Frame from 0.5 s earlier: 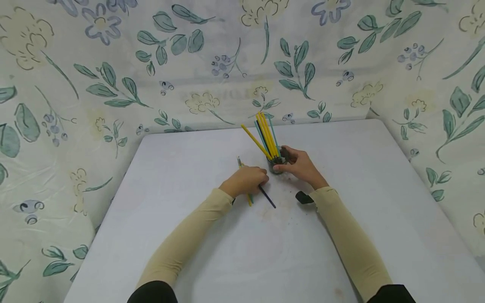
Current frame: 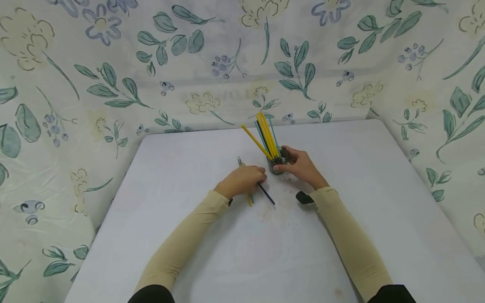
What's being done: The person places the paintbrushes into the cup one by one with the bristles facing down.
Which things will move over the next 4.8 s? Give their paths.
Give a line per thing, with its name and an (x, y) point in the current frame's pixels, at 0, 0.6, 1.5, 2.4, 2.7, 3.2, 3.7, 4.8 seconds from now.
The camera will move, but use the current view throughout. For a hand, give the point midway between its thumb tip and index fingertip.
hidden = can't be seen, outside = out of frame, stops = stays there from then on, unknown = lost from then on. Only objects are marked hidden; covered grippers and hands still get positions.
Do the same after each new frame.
dark navy paintbrush: (259, 184) (252, 168) (247, 140) (247, 135) (252, 138) (257, 142) stops
left hand: (245, 185) (243, 172) (236, 146) (240, 138) (244, 142) (250, 148) (247, 153) (229, 178)

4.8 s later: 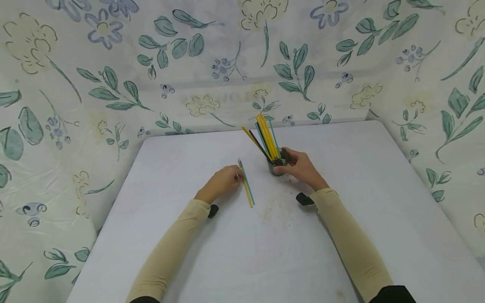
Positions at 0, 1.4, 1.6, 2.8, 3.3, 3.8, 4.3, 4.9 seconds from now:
yellow paintbrush: (246, 184) (237, 196) (237, 196) (243, 154) (246, 143) (254, 140) (257, 143) (257, 144)
left hand: (230, 180) (221, 193) (220, 193) (232, 159) (238, 148) (248, 146) (253, 149) (254, 153)

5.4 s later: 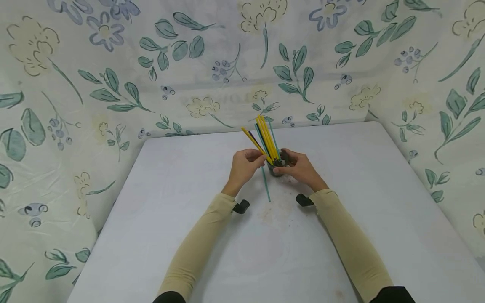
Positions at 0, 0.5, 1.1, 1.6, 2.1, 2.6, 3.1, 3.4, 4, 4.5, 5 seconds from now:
teal paintbrush: (265, 180) (265, 180) (265, 180) (260, 186) (257, 192) (256, 191) (255, 179) (249, 169) (251, 148) (254, 146) hidden
left hand: (253, 156) (249, 159) (249, 174) (248, 180) (242, 187) (241, 189) (244, 181) (244, 172) (244, 153) (246, 148) unknown

